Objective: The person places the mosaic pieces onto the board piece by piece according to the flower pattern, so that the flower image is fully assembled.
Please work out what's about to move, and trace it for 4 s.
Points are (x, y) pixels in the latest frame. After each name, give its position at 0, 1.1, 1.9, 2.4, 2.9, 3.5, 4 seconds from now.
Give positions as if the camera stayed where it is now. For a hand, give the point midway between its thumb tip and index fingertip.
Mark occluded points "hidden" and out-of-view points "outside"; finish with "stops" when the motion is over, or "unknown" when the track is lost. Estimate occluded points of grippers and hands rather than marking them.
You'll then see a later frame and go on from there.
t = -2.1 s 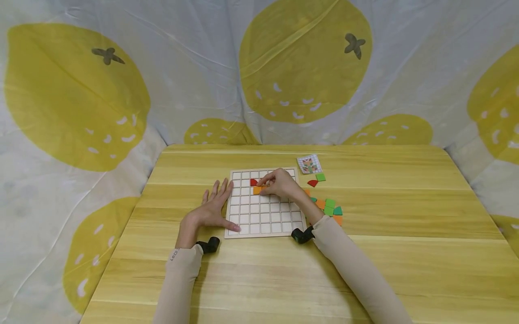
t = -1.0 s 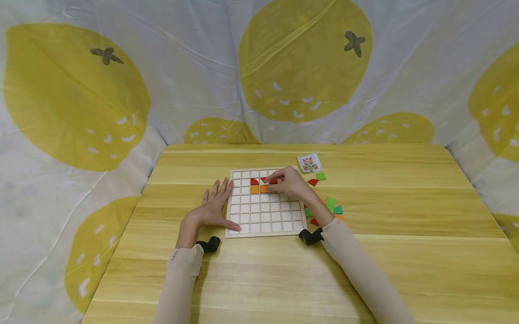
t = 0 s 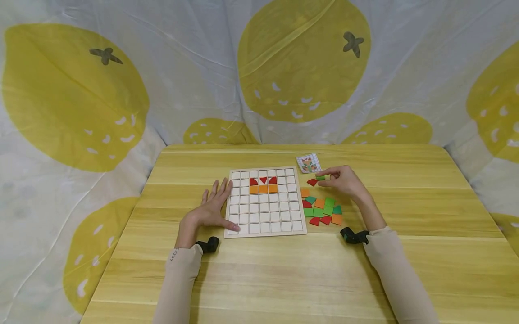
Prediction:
orange square tile: (305, 193) (305, 193) (305, 192) (307, 189) (291, 191) (267, 198) (264, 198)
right hand: (312, 181) (313, 182) (302, 191) (304, 191) (288, 193) (263, 200) (260, 199)

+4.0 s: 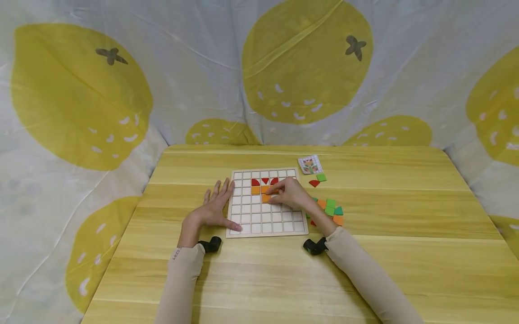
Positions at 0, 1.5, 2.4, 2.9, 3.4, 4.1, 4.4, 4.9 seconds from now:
right hand: (261, 199) (313, 186) (311, 196) (305, 197) (306, 195) (312, 196) (310, 197) (303, 194)

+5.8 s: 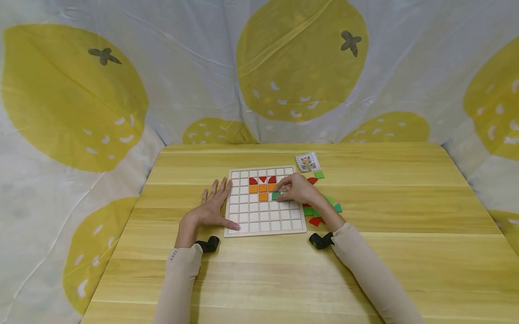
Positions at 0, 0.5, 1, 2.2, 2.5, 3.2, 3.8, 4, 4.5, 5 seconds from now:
teal quarter-circle tile: (338, 208) (338, 208) (338, 208) (338, 208) (337, 208) (333, 195) (333, 190) (331, 191) (331, 193) (332, 202)
right hand: (270, 197) (269, 197) (266, 197) (329, 199) (335, 205) (332, 195) (333, 192) (333, 194) (332, 193) (331, 200)

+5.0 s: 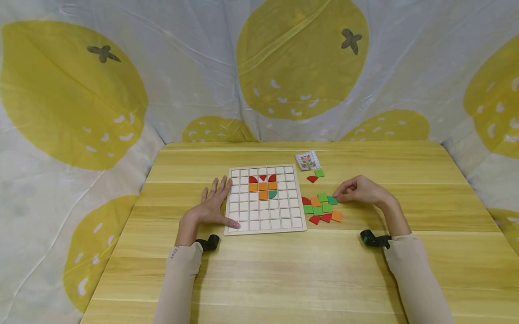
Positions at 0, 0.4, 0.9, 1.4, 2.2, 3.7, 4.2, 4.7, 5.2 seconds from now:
teal quarter-circle tile: (332, 201) (332, 200) (331, 196) (333, 189) (339, 189) (315, 185) (261, 193) (253, 196) (254, 197)
right hand: (331, 199) (328, 202) (327, 198) (327, 190) (337, 186) (309, 187) (255, 195) (249, 197) (251, 199)

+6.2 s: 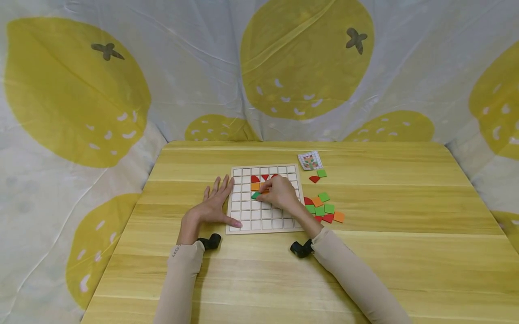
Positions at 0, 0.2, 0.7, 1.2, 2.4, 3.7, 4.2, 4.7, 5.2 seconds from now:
orange square tile: (317, 202) (317, 202) (317, 202) (317, 202) (317, 202) (317, 202) (316, 195) (317, 192) (316, 190)
right hand: (252, 197) (253, 198) (252, 198) (247, 196) (265, 188) (317, 191) (312, 197) stops

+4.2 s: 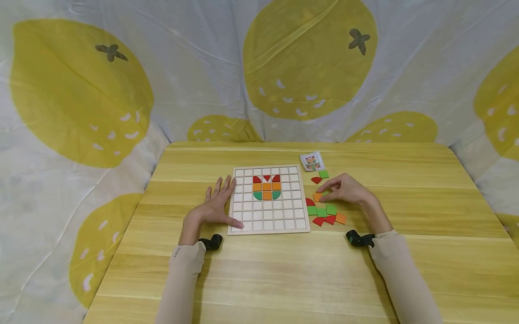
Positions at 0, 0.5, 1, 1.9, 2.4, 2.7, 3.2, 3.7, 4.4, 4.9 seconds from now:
light green square tile: (324, 174) (324, 174) (324, 174) (324, 174) (324, 175) (324, 178) (326, 182) (301, 189) (268, 203) (268, 204)
right hand: (315, 198) (317, 195) (314, 194) (321, 180) (320, 176) (320, 178) (323, 183) (299, 190) (264, 204) (264, 204)

